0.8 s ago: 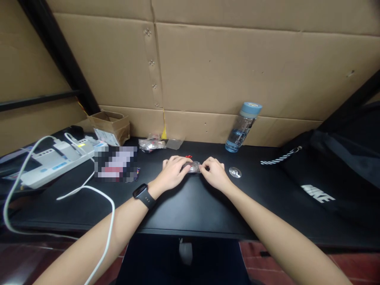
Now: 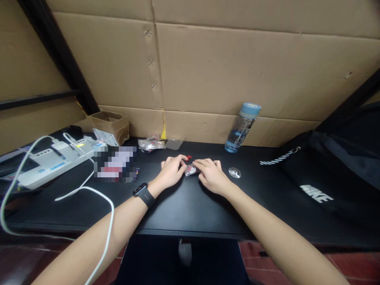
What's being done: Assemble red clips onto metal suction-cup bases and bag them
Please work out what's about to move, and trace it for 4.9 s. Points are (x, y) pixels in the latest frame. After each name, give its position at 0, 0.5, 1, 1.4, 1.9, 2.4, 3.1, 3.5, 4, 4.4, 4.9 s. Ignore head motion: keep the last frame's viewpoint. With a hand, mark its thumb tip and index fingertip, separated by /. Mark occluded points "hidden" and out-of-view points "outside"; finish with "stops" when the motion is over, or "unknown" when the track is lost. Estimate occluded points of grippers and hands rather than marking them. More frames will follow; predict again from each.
small clear bag of assembled parts: (191, 169) (189, 169) (189, 171) (193, 169) (189, 169) (181, 154) (150, 133) (155, 136) (155, 137) (151, 140) (151, 140)
left hand: (186, 165)/(188, 161) (185, 164)/(188, 165) (181, 176)/(189, 169) (189, 178)/(192, 170) (179, 174)/(186, 171) (177, 156)/(180, 155) (148, 133)/(148, 132) (152, 136)/(153, 134) (148, 135)/(147, 135) (183, 153)/(185, 149) (183, 156)/(187, 150)
right hand: (202, 173)/(192, 164) (201, 175)/(190, 168) (199, 176)/(189, 167) (212, 171)/(204, 158) (236, 178)/(229, 166) (217, 171)/(213, 163) (217, 173)/(213, 166) (218, 174)/(214, 167) (218, 175)/(213, 167) (232, 165)/(229, 158) (233, 174)/(230, 162)

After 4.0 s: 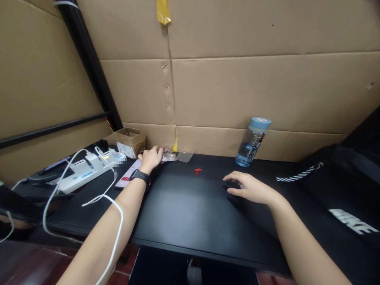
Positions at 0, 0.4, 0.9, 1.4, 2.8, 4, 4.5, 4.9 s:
round metal suction-cup base: hidden (247, 188) (246, 187) (245, 188) (227, 176) (211, 173) (206, 174) (206, 172)
small red clip: (199, 169) (199, 169) (199, 169) (198, 174) (204, 173) (211, 176) (207, 177) (208, 174)
left hand: (161, 148)/(160, 148) (192, 167)/(195, 162) (193, 169)/(197, 164) (198, 172)/(200, 173) (204, 173)/(206, 173) (209, 176)/(210, 176) stops
right hand: (228, 190)/(223, 182) (243, 181)/(240, 173) (245, 190)/(241, 177) (248, 196)/(241, 185) (229, 182)/(221, 173) (211, 184)/(212, 169) (208, 186)/(208, 170) (208, 179)/(210, 168)

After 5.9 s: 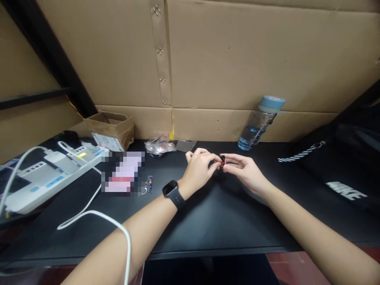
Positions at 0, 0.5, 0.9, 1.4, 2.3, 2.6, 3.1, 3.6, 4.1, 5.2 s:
round metal suction-cup base: (223, 161) (233, 162) (236, 167) (238, 168) (241, 169) stops
round metal suction-cup base: (261, 175) (261, 175) (261, 175) (260, 175) (257, 174) (255, 172) (258, 172) (240, 161) (231, 163) (229, 163)
small red clip: (221, 164) (227, 164) (227, 164) (231, 164) (232, 164) (232, 164) (232, 164) (232, 164) hidden hidden
small red clip: (206, 162) (206, 162) (206, 162) (206, 162) (210, 162) (211, 162) (211, 162) (220, 160) (227, 163) (227, 163)
left hand: (220, 163)/(221, 164) (222, 164)/(221, 156) (221, 164)/(218, 158) (200, 160)/(206, 157) (205, 160)/(207, 162) (207, 160)/(207, 162) (207, 162)/(207, 162) (218, 161)/(218, 161) (224, 163)/(225, 163) (223, 164)/(225, 165)
right hand: (225, 168)/(221, 155) (224, 170)/(226, 161) (225, 169)/(224, 164) (229, 162)/(227, 164) (259, 180)/(252, 170) (259, 180)/(248, 168) (262, 179)/(248, 168) (243, 170)/(237, 155) (229, 174)/(228, 156) (228, 173)/(227, 156)

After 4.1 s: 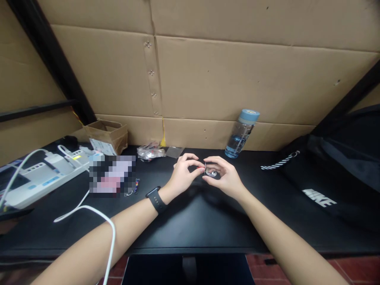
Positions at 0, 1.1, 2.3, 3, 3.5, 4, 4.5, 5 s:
round metal suction-cup base: (212, 173) (212, 173) (212, 173) (212, 173) (210, 172) (212, 172) (207, 165) (203, 175)
round metal suction-cup base: (205, 168) (204, 167) (207, 167) (201, 178) (199, 176) (197, 178) (203, 165) (201, 175)
small red clip: hidden hidden hidden hidden (212, 170) (213, 170) (209, 166) (205, 174)
small red clip: (202, 168) (202, 168) hidden (203, 175) (197, 172) (195, 174) (198, 164) (197, 173)
left hand: (203, 168)/(204, 168) (202, 169)/(204, 170) (206, 170)/(206, 168) (203, 176)/(203, 179) (196, 172)/(197, 175) (194, 174)/(195, 178) (198, 163)/(197, 164) (198, 172)/(198, 171)
right hand: (204, 177)/(205, 162) (204, 177)/(204, 162) (208, 170)/(207, 172) (206, 173)/(205, 175) (213, 171)/(212, 171) (213, 169)/(211, 172) (210, 164)/(208, 164) (203, 177)/(200, 169)

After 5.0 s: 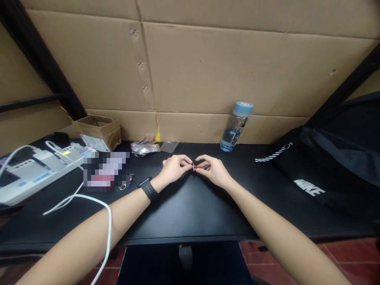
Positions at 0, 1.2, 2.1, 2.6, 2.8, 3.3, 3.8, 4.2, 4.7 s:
round metal suction-cup base: (195, 168) (206, 157) (207, 170) (204, 171) (202, 167) (197, 168) (196, 168) (196, 162) (197, 164)
round metal suction-cup base: (193, 168) (205, 157) (206, 171) (203, 172) (201, 168) (196, 169) (196, 169) (195, 163) (196, 165)
small red clip: (198, 167) (210, 157) (209, 168) (208, 170) (205, 166) (200, 165) hidden hidden hidden
small clear plastic bag: (169, 146) (181, 152) (196, 164) (195, 164) (194, 163) (193, 164) (197, 168) (200, 168) (196, 162)
left hand: (192, 166)/(192, 165) (186, 165)/(189, 158) (197, 185)/(205, 178) (197, 185)/(205, 178) (196, 185)/(205, 177) (195, 186)/(204, 178) (194, 187)/(205, 182) (193, 176)/(198, 164) (190, 168)/(189, 168)
right hand: (196, 171)/(194, 162) (205, 164)/(206, 153) (207, 174)/(204, 168) (208, 173)/(202, 170) (202, 171)/(202, 168) (200, 169)/(201, 168) (200, 164)/(206, 161) (211, 161)/(207, 159) (202, 167)/(203, 167)

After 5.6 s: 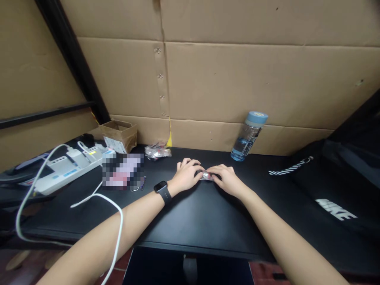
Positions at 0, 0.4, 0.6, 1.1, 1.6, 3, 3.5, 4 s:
round metal suction-cup base: (206, 176) (206, 178) (205, 174) (193, 157) hidden hidden hidden hidden
round metal suction-cup base: (205, 177) (206, 179) (204, 175) (192, 158) hidden hidden hidden hidden
small clear plastic bag: (206, 175) (207, 178) (205, 174) (193, 156) (160, 142) (157, 148) stops
left hand: (203, 173)/(205, 171) (206, 184)/(203, 175) (201, 178)/(201, 174) (190, 157)/(192, 159) (155, 139)/(160, 139) (193, 170)/(193, 157) stops
right hand: (213, 175)/(205, 173) (213, 182)/(206, 172) (210, 176)/(205, 170) (212, 169)/(211, 160) (216, 170)/(214, 159) (217, 170)/(220, 161) (217, 170)/(218, 162) (217, 169)/(217, 166)

